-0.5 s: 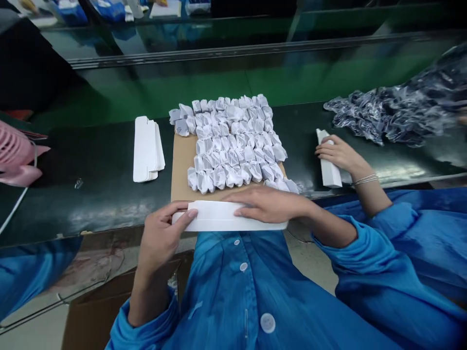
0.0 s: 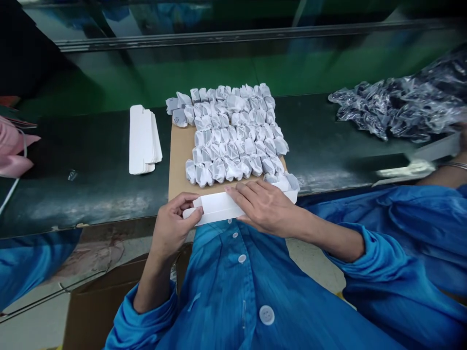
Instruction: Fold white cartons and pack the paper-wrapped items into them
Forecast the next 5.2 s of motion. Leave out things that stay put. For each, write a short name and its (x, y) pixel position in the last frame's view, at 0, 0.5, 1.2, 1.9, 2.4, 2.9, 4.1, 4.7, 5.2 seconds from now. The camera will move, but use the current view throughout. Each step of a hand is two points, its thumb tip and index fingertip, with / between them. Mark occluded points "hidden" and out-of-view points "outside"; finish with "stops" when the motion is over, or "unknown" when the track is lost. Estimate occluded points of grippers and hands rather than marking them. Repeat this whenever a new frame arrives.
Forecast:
white carton: (233, 205) (232, 194) (211, 209) (210, 214) (215, 216) (210, 211) (238, 214) (230, 217) (232, 217)
left hand: (204, 207)/(201, 200) (190, 203)/(187, 191) (224, 208)/(213, 191) (224, 208)/(196, 174) (220, 207)/(197, 180) (224, 221)/(218, 193) (242, 222)/(246, 209) (236, 218)/(233, 210) (238, 222)/(246, 211)
right hand: (239, 214)/(229, 188) (246, 199)/(242, 180) (229, 167)/(222, 170) (213, 195)/(203, 195) (211, 222)/(206, 192) (238, 228)/(232, 216) (271, 186)/(261, 177) (268, 192)/(263, 184) (261, 195)/(260, 196)

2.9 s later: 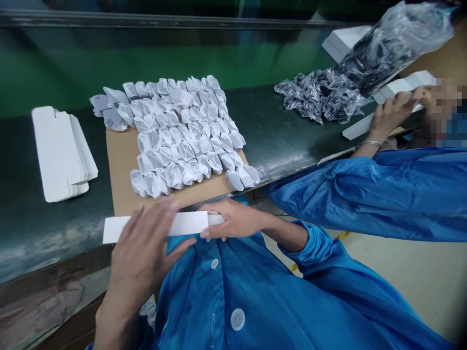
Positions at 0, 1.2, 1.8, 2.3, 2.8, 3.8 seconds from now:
white carton: (166, 226) (205, 218) (198, 223) (202, 217) hidden hidden
paper-wrapped item: (234, 181) (231, 181) (232, 181) (233, 183) (236, 178) (235, 142)
left hand: (188, 231)/(173, 204) (209, 226)/(212, 211) (204, 222)/(201, 214) (206, 226)/(211, 213) unknown
right hand: (200, 237)/(195, 224) (234, 182)/(223, 175) (232, 189)/(226, 182) (225, 194)/(224, 194) (240, 190)/(232, 176) (246, 145)/(240, 129)

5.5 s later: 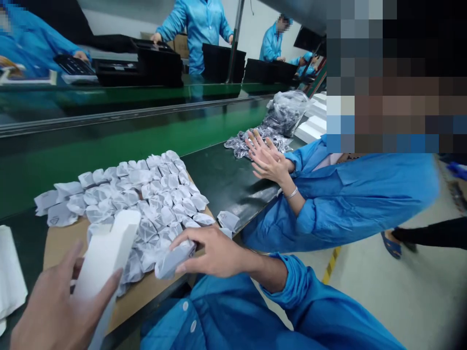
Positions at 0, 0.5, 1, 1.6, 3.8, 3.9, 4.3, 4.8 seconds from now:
white carton: hidden hidden hidden (155, 340) hidden (242, 176) (215, 182) (215, 182)
white carton: hidden hidden hidden outside outside outside outside (161, 293)
paper-wrapped item: (174, 260) (176, 303) (177, 347) (148, 301) hidden hidden hidden hidden
right hand: (172, 280)/(166, 254) (175, 327)/(154, 279) (189, 343)/(170, 328) (160, 305)/(145, 283) unknown

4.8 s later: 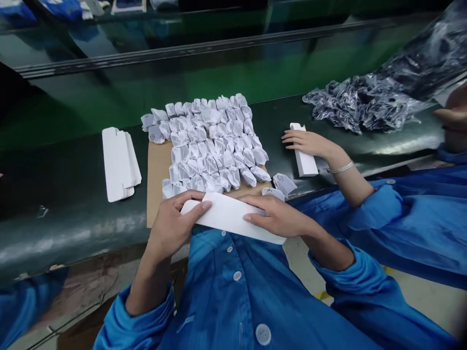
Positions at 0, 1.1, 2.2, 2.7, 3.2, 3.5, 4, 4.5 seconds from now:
white carton: (233, 217) (233, 222) (206, 243) (204, 239) (190, 221) (226, 240) (231, 243) (257, 223)
paper-wrapped item: (273, 194) (273, 194) (273, 194) (273, 194) (273, 194) (273, 194) (256, 196) (255, 197)
left hand: (205, 203)/(201, 198) (206, 212)/(207, 210) (225, 223)/(220, 206) (226, 223)/(211, 192) (180, 215)/(152, 196) (228, 247)/(229, 225) (230, 252)/(220, 231) (258, 230)/(260, 213)
right hand: (243, 219)/(233, 199) (254, 223)/(241, 205) (218, 200)/(220, 199) (218, 217)/(213, 212) (216, 241)/(211, 211) (244, 223)/(242, 213) (256, 205)/(253, 188) (275, 195)/(265, 178)

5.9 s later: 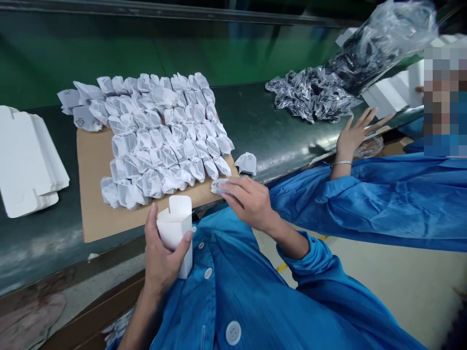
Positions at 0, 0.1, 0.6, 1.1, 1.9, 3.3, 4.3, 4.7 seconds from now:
white carton: (16, 161) (16, 161) (16, 161) (16, 161) (16, 161) (15, 164) (193, 209) (206, 209)
paper-wrapped item: (220, 187) (218, 186) (221, 197) (190, 215) (212, 203) hidden hidden hidden
left hand: (191, 229)/(155, 203) (191, 230)/(157, 203) (183, 231)/(163, 207) (187, 235)/(204, 224) (199, 228)/(202, 222) (4, 156)/(0, 160) (158, 211)/(162, 203) (173, 215)/(176, 207)
right hand: (218, 201)/(214, 194) (219, 193)/(219, 189) (218, 203)/(220, 192) (200, 221)/(188, 200) (204, 215)/(207, 203) unknown

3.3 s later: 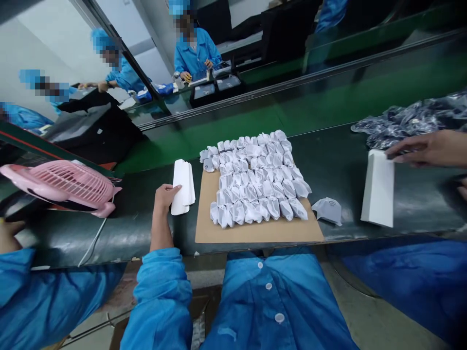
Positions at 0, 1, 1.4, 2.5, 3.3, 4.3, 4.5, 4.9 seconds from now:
white carton: (180, 187) (269, 244) (281, 249) (263, 250) (268, 254) (266, 280) (255, 268) (273, 261)
paper-wrapped item: (328, 210) (328, 210) (328, 210) (328, 210) (328, 210) (336, 218) (342, 213) (332, 239)
left hand: (178, 183)/(176, 184) (245, 235)/(245, 230) (254, 243)/(254, 236) (273, 246)/(269, 231) (276, 254)/(266, 219) (269, 292)/(264, 262) (265, 282)/(260, 254) (274, 275)/(264, 239)

